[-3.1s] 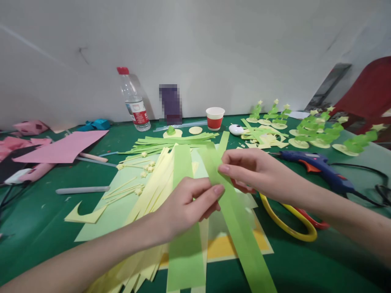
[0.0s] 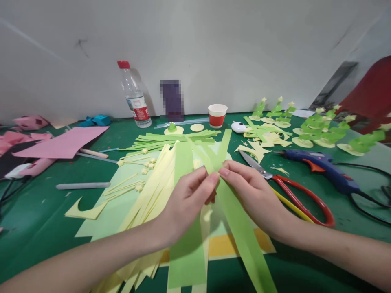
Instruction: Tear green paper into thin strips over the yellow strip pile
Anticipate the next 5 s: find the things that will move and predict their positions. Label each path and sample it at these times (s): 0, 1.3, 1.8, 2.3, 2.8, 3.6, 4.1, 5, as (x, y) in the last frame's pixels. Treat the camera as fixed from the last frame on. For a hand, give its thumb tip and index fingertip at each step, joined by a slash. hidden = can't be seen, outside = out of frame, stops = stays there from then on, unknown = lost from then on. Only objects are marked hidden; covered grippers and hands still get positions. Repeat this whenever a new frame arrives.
green paper strip: (233, 208) (229, 201) (230, 202) (230, 203) (228, 199) (229, 196) (229, 196) (222, 192)
left hand: (216, 172)/(209, 197) (216, 175)/(212, 199) (220, 182)/(209, 205) (220, 183)/(215, 208) (216, 178)/(210, 201) (221, 182)/(216, 208) (219, 182)/(215, 207) (215, 178)/(209, 201)
right hand: (216, 170)/(229, 190) (219, 172)/(236, 192) (224, 172)/(239, 195) (222, 173)/(238, 194) (220, 171)/(231, 192) (226, 169)/(236, 193) (224, 168)/(233, 192) (216, 170)/(228, 188)

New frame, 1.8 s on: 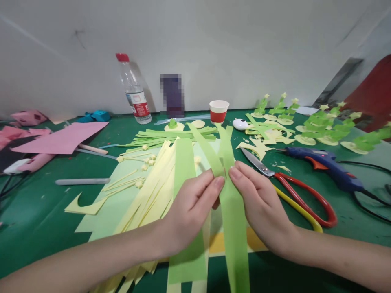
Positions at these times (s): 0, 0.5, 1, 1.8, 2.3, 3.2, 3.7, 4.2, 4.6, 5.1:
green paper strip: (232, 199) (232, 200) (231, 196) (231, 193) (231, 193) (224, 189) (223, 189) (225, 190) (222, 188) (220, 185)
left hand: (222, 179)/(211, 202) (222, 180)/(217, 205) (218, 174)/(212, 198) (223, 178)/(217, 205) (221, 178)/(216, 204) (217, 175)/(211, 198) (216, 175)/(212, 200) (218, 183)/(211, 210) (217, 180)/(210, 206) (214, 177)/(212, 200)
right hand: (227, 168)/(241, 192) (224, 169)/(240, 191) (222, 167)/(233, 189) (229, 166)/(239, 190) (227, 164)/(235, 189) (218, 166)/(230, 185) (216, 171)/(234, 191) (219, 175)/(238, 199) (219, 173)/(234, 198) (218, 171)/(233, 193)

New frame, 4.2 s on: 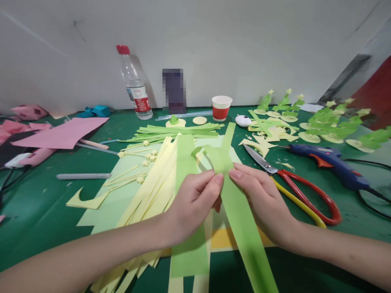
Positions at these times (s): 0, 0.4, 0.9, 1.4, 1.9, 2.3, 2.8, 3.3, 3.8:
green paper strip: (229, 186) (226, 183) (225, 180) (223, 177) (221, 172) (222, 167) (217, 164) (206, 157) (206, 155)
left hand: (222, 178)/(215, 206) (221, 175)/(214, 201) (218, 172)/(216, 196) (216, 172)/(212, 193) (217, 169)/(213, 192) (214, 168)/(212, 191) (216, 168)/(210, 189) (207, 159)/(206, 181) (211, 165)/(212, 186)
right hand: (223, 169)/(242, 194) (223, 168)/(239, 194) (222, 166)/(238, 189) (224, 169)/(233, 189) (221, 167)/(233, 187) (222, 168)/(233, 187) (219, 170)/(234, 186) (214, 174)/(224, 190) (220, 166)/(230, 183)

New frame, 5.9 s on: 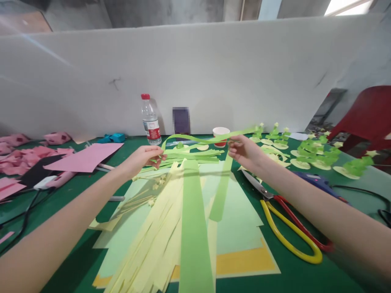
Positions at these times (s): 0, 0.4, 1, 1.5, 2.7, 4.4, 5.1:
green paper strip: (205, 139) (188, 150) hidden hidden hidden hidden hidden
green paper strip: (222, 187) (222, 187) (222, 187) (228, 191) (220, 225) (261, 215) (218, 245)
left hand: (167, 149)/(165, 156) (157, 156)/(157, 157) (162, 156)/(160, 153) (204, 185)/(209, 193) (225, 173)/(218, 190) unknown

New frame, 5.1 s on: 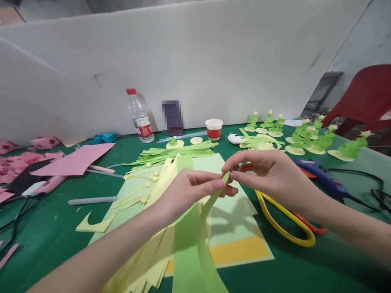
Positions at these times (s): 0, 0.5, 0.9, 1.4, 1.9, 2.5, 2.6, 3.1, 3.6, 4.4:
green paper strip: (205, 240) (198, 232) (203, 236) (203, 236) (209, 236) (212, 249) (209, 250) (217, 244) (224, 235) (231, 224)
left hand: (231, 181)/(238, 183) (229, 179)/(236, 189) (235, 190)/(243, 201) (230, 186)/(238, 196) (228, 186)/(241, 201) (246, 211)/(255, 236) (245, 212)/(251, 235) (253, 220)/(253, 241) (246, 220)/(246, 242) (231, 227)/(227, 244)
right hand: (226, 172)/(222, 178) (228, 177)/(228, 188) (227, 179)/(229, 190) (226, 188)/(229, 197) (228, 192)/(230, 201) (230, 201)/(248, 221) (235, 201)/(251, 219) (234, 211)/(255, 226) (254, 196)/(281, 200) (240, 223)/(248, 242)

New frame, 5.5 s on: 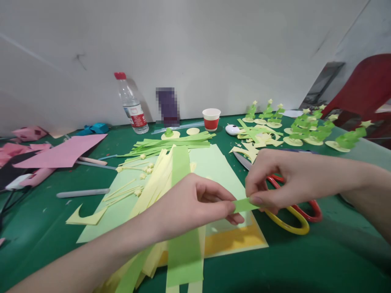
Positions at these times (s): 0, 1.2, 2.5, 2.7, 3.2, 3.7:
left hand: (240, 207)/(246, 216) (234, 215)/(245, 221) (236, 210)/(240, 221) (236, 210)/(238, 221) (235, 214)/(240, 222) (237, 214)/(243, 222)
right hand: (253, 204)/(271, 220) (250, 206)/(264, 221) (254, 204)/(269, 216) (254, 205)/(269, 218) (254, 205)/(268, 216) (251, 206)/(262, 218)

